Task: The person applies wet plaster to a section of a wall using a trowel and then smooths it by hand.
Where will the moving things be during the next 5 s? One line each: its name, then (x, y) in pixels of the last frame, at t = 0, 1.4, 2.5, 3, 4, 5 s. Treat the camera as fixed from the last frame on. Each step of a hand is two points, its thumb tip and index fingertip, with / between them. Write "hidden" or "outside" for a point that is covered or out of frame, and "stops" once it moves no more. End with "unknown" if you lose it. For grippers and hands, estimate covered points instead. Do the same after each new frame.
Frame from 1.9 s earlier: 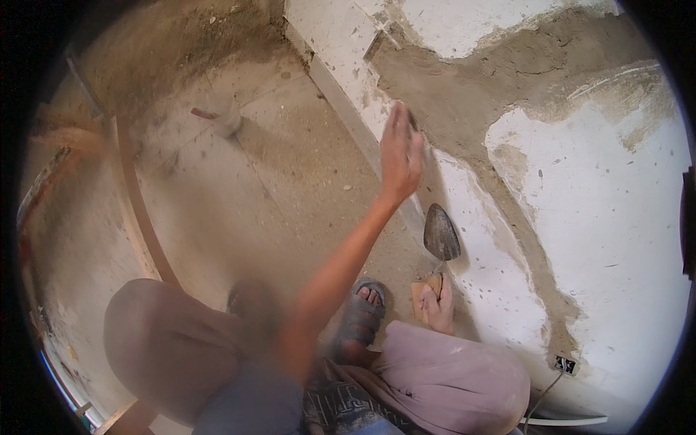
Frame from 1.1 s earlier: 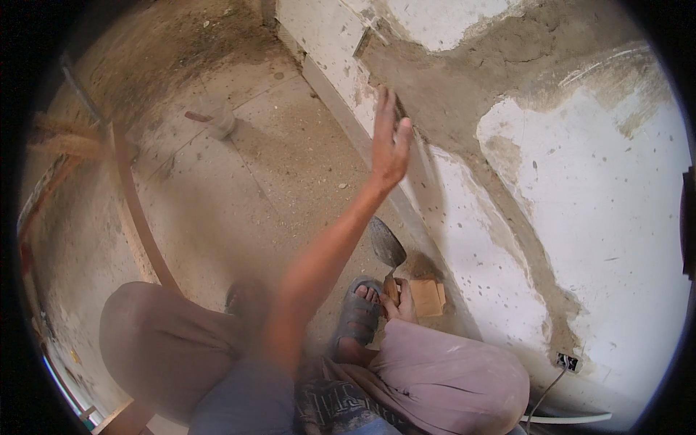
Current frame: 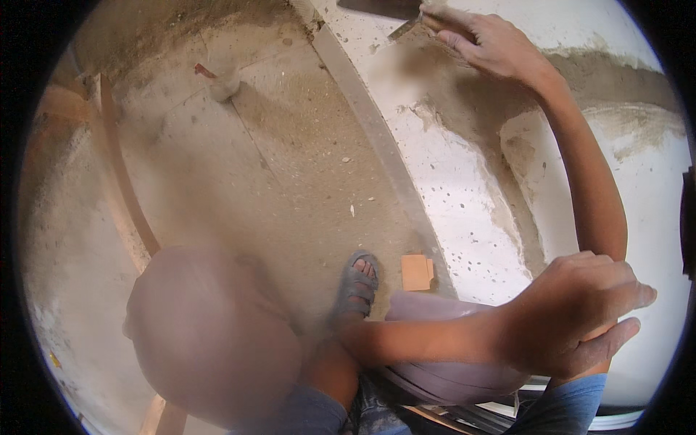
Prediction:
pointed steel trowel with wooden handle: (394, 9) (385, 41) (386, 41) (367, 19) (384, 42) (382, 57)
right hand: (440, 35)/(425, 7) (425, 48)/(404, 26) (419, 46)/(409, 31) (419, 48)/(405, 30) (429, 64)/(413, 42) (425, 73)/(406, 48)

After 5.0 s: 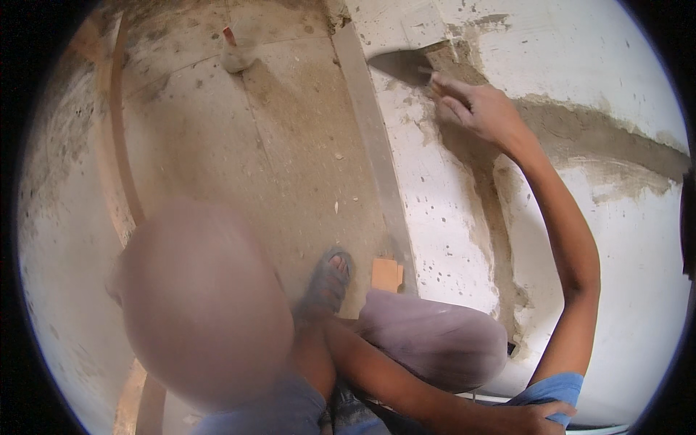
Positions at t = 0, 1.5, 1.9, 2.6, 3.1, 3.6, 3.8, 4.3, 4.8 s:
pointed steel trowel with wooden handle: (412, 70) (430, 78) (443, 56) (440, 83) (456, 71) (462, 98) (466, 92) (449, 96) (451, 103)
right hand: (448, 94)/(436, 68) (456, 122)/(450, 89) (452, 130)/(449, 97) (439, 133)/(446, 106) (439, 136)/(447, 107) (439, 156)/(455, 130) (430, 153)/(446, 127) (429, 154)/(446, 127) (429, 159)/(447, 135)

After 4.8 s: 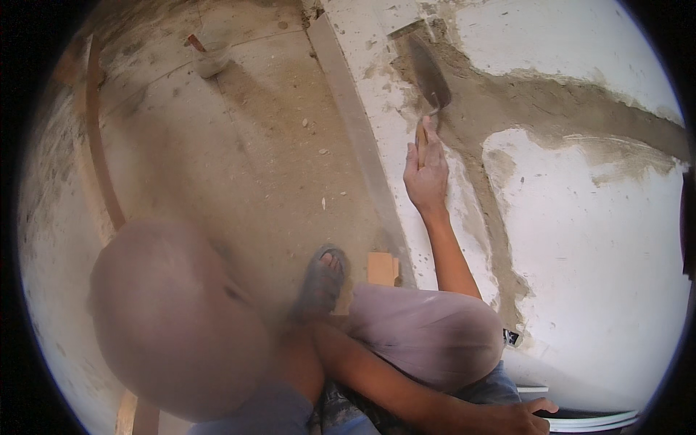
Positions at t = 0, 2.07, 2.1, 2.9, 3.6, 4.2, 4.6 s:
pointed steel trowel with wooden handle: (432, 86) (455, 116) (449, 113) (480, 116) (434, 119) (447, 123) (474, 137)
left hand: outside outside outside outside/(550, 433) outside/(549, 428) outside/(550, 419) outside/(551, 420)
right hand: (412, 148)/(430, 120) (409, 167)/(430, 145) (408, 165)/(429, 141) (420, 177)/(448, 154) (416, 177)/(437, 154) (426, 186)/(444, 162) (436, 193)/(450, 167)

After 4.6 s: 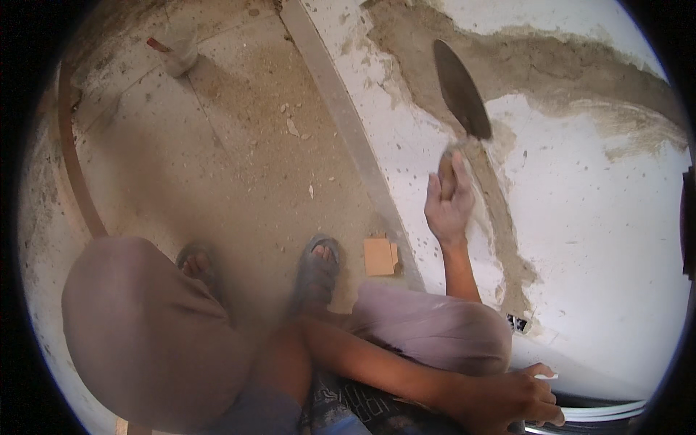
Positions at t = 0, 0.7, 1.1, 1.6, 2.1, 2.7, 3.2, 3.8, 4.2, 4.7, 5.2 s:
pointed steel trowel with wooden handle: (465, 107) (463, 89) (456, 79) (479, 101) (463, 102) (481, 126) (490, 101) (452, 92) (543, 149) (446, 94) (525, 125)
left hand: outside/(557, 427) outside/(556, 433) outside/(559, 434) outside/(562, 430) outside/(564, 429) outside/(571, 426) outside/(567, 426) outside/(566, 429) outside/(567, 422) outside outside
right hand: (426, 171)/(441, 141) (421, 160)/(443, 131) (407, 151)/(424, 119) (415, 160)/(439, 133) (412, 155)/(429, 127) (422, 170)/(445, 147) (439, 175)/(467, 149) (439, 172)/(463, 147) (446, 179)/(475, 158) (430, 165)/(459, 136) (454, 170)/(482, 149)

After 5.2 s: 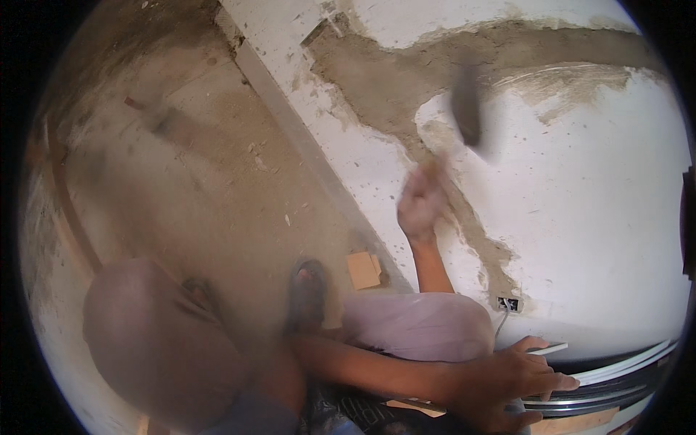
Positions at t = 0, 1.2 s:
pointed steel trowel with wooden handle: (465, 120) (449, 102)
right hand: (408, 176)/(430, 151) (412, 172)/(449, 147)

